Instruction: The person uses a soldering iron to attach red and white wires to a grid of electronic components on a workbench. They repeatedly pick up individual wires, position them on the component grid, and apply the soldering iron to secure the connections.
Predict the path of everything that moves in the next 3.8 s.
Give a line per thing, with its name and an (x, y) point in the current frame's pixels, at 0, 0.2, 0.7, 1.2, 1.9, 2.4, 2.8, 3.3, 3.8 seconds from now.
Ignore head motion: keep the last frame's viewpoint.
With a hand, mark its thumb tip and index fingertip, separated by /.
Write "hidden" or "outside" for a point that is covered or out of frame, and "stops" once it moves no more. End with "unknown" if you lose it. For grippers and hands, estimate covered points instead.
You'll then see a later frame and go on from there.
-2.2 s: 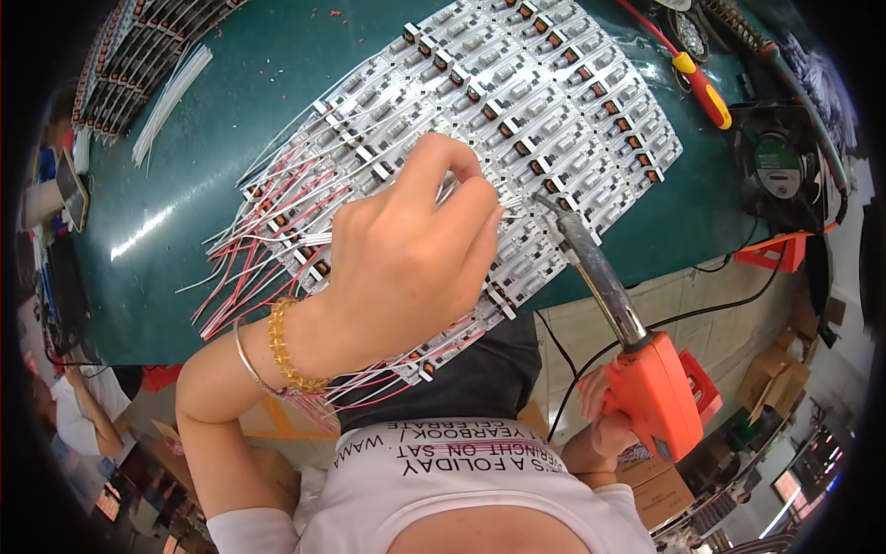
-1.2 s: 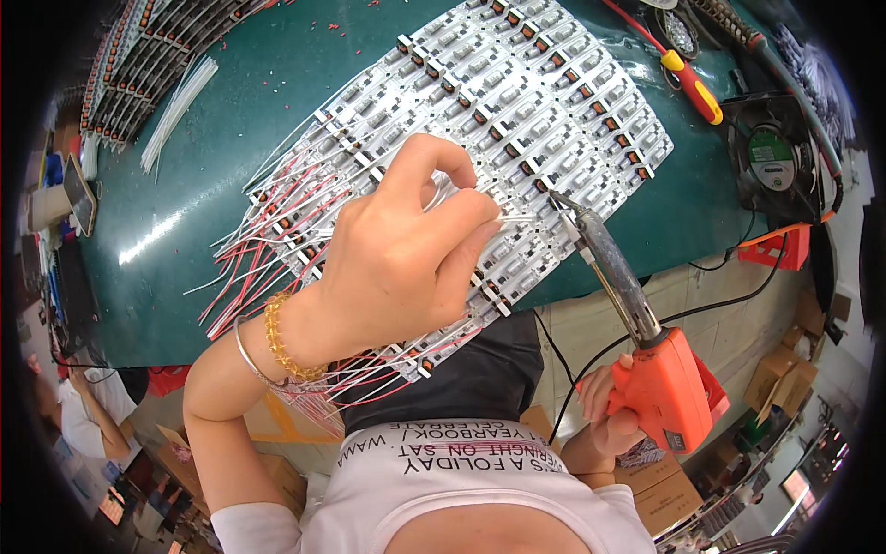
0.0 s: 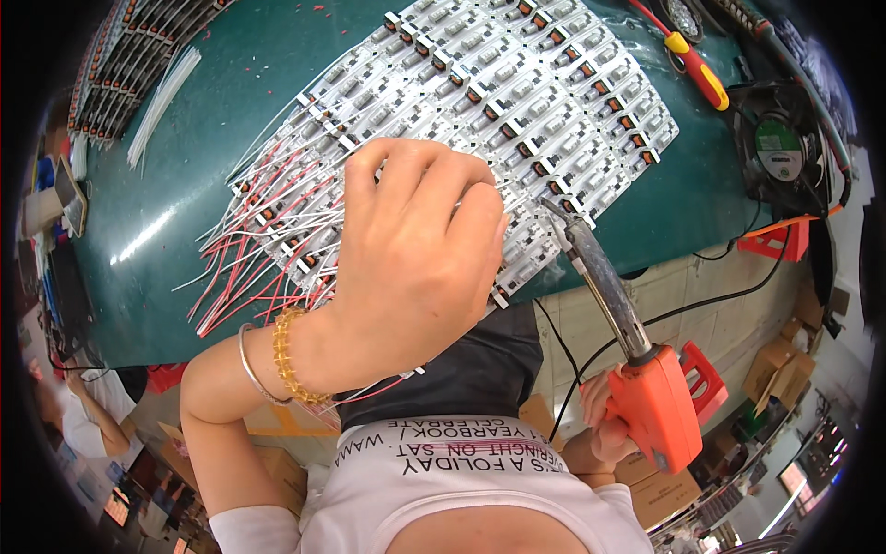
orange soldering gun: (648, 377) (648, 374) (645, 378) (650, 385) (652, 391) (646, 396) (675, 377) (689, 311) (715, 308)
small bunch of white wires: (328, 274) (327, 275) (335, 286) (333, 287) (539, 245) (541, 247) hidden hidden hidden
left hand: (480, 221)/(481, 221) (481, 219)/(481, 222) (489, 238)/(490, 242) (490, 237)/(490, 241) (511, 247)/(517, 244) (507, 248)/(517, 246) (491, 250)/(501, 238) outside outside
right hand: (596, 415)/(585, 395) (598, 425)/(587, 413) (597, 427)/(585, 419) (601, 440)/(600, 393) (611, 449)/(606, 395) (594, 435)/(587, 428) (634, 440)/(641, 352) (653, 368)/(659, 294) (655, 381)/(663, 274)

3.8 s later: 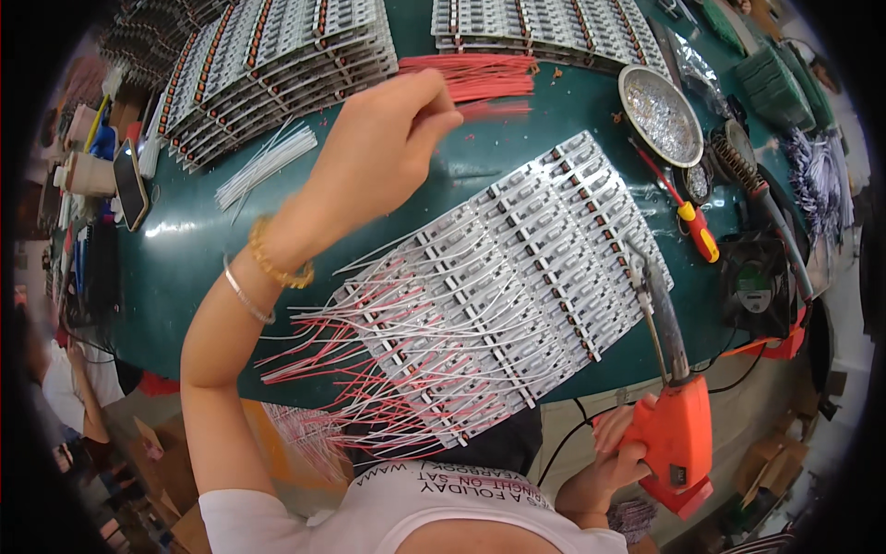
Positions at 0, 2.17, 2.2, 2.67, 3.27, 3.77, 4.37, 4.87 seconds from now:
orange soldering gun: (678, 409) hidden hidden hidden (805, 393) (820, 380) hidden hidden
small bunch of red wires: (487, 109) (383, 164) (389, 166) (380, 203) (610, 383) (742, 366) (802, 381) (801, 413)
left hand: (449, 119)/(439, 122) (347, 185)/(347, 191) (341, 184)/(342, 190) (362, 220)/(368, 218) (587, 382)/(583, 369) (725, 377)/(711, 365) (781, 399)/(772, 374) (779, 428)/(771, 404)

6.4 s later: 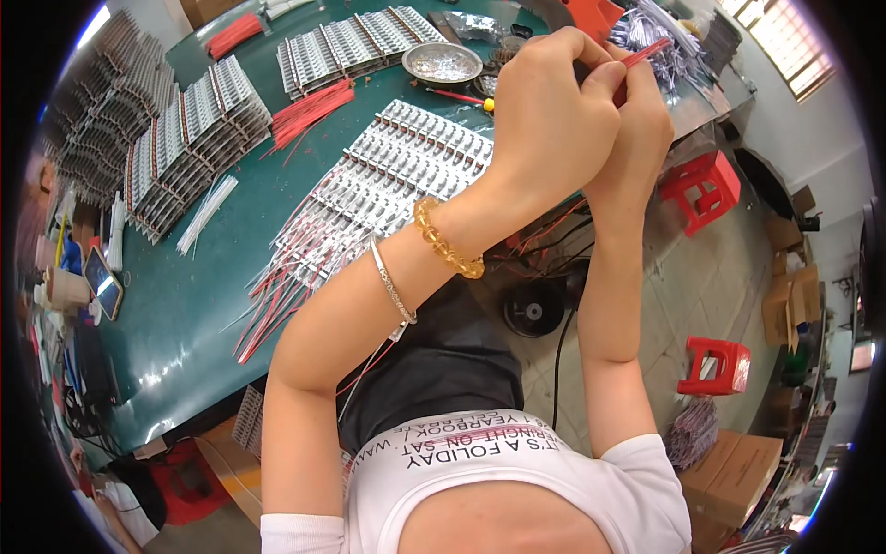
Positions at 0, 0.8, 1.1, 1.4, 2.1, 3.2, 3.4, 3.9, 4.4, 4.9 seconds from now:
orange soldering gun: (592, 17) outside (625, 7) (682, 30) (655, 150) (503, 199) (496, 196) (491, 193) (495, 204) (501, 201)
small bunch of red wires: (630, 61) (542, 120) (532, 124) (552, 72) (277, 173) (331, 204) (333, 203) stops
left hand: (606, 69)/(599, 74) (589, 50)/(593, 73) (576, 48)/(585, 75) (538, 79)/(544, 95) (272, 183)/(281, 185) (336, 199)/(326, 206) stops
right hand: (550, 72)/(596, 61) (627, 91)/(564, 91) (644, 76)/(581, 69) (679, 84)/(633, 72) (630, 184)/(614, 143) (501, 240)/(500, 230) (495, 235)/(494, 233) (484, 230)/(480, 226) (481, 255)/(494, 233) (499, 245)/(494, 228)

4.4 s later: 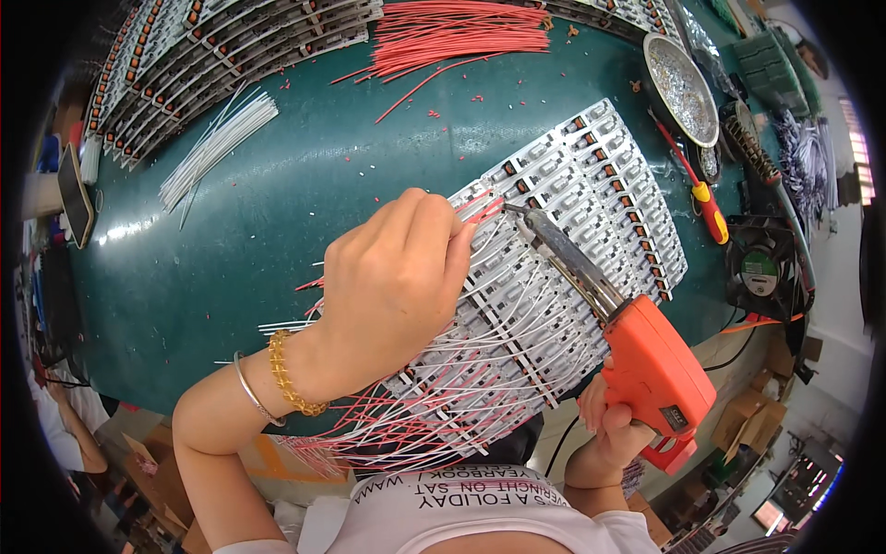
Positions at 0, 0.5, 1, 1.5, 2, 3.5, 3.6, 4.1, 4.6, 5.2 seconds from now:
orange soldering gun: (645, 339) (656, 349) (649, 356) (651, 367) (643, 361) (638, 378) (640, 381) (647, 377) (657, 390) (638, 385)
small bunch of red wires: (458, 224) (458, 225) (460, 260) (461, 261) (453, 261) (484, 264) (486, 262) (493, 256) (530, 264) (522, 258)
left hand: (460, 226)/(443, 240) (457, 225)/(440, 237) (464, 252)/(458, 258) (463, 252)/(459, 258) (460, 249)/(453, 254) (472, 266)/(471, 275) (471, 266)/(471, 274) (480, 266)/(480, 262) (512, 269)/(509, 273) (507, 263)/(506, 271)
right hand: (607, 418)/(616, 348) (633, 428)/(622, 350) (629, 427)/(617, 360) (621, 437)/(618, 368) (617, 436)/(611, 355) (596, 424)/(595, 395) (599, 426)/(592, 398) (634, 417)/(609, 370) (624, 457)/(615, 374) (603, 445)/(593, 432)

